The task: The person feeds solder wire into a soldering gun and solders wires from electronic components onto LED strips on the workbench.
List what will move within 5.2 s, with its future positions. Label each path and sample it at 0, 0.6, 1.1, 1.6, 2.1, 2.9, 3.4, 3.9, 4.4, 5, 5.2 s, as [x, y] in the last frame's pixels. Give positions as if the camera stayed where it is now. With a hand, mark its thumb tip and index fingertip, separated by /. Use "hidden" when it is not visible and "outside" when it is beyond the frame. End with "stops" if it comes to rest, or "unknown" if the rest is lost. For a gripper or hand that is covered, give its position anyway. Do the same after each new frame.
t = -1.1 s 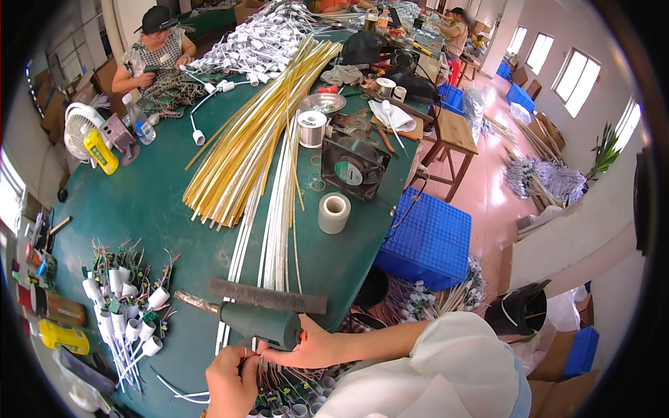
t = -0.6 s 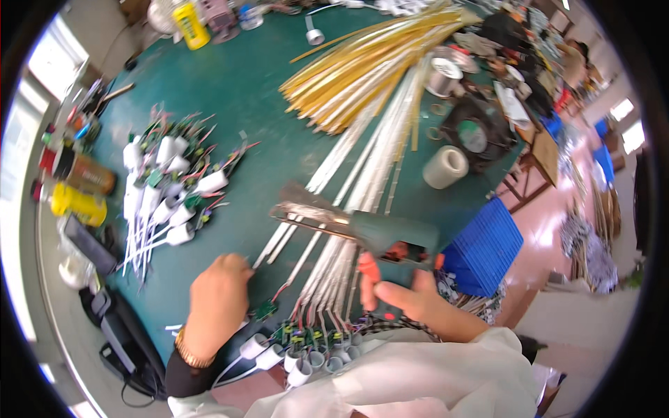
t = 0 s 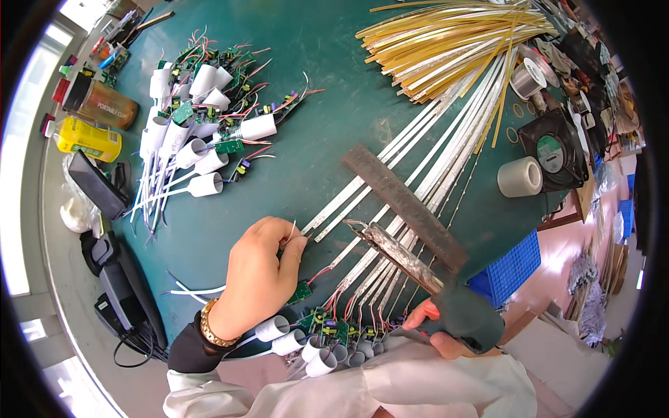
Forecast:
dark green soldering gun: [452, 300] [418, 303] [420, 303] [423, 303] [438, 294] [436, 288] [424, 295] [421, 298] [418, 299] [432, 296] [437, 290]
white cap with wired circuit board: [228, 289] [233, 279] stops
left hand: [297, 244]/[295, 241] [306, 247]/[301, 247] [308, 247]/[303, 245] [309, 246]/[303, 246] [311, 245]/[306, 246] [310, 249]/[307, 248] [310, 250]/[302, 256] stops
right hand: [427, 337]/[413, 321] [403, 341]/[403, 316] [404, 344]/[403, 317] [405, 341]/[406, 321] [413, 342]/[413, 301] [423, 330]/[414, 311] [414, 344]/[408, 317] [414, 344]/[408, 318] [412, 340]/[406, 318] [420, 343]/[411, 302] [424, 335]/[414, 319]

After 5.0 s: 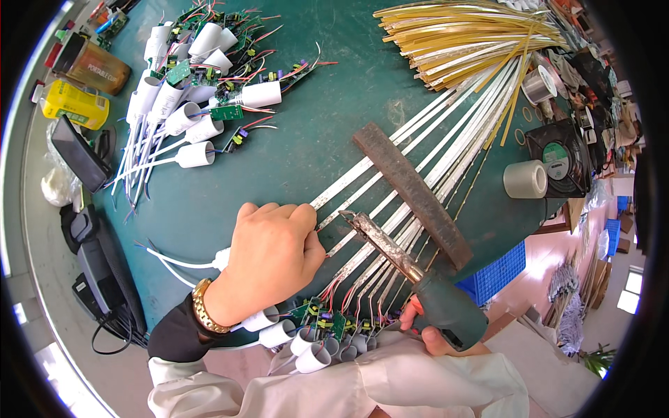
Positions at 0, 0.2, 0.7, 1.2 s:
right hand: [418, 340]/[409, 296] [423, 331]/[411, 314] [416, 327]/[408, 314] [408, 334]/[403, 315]

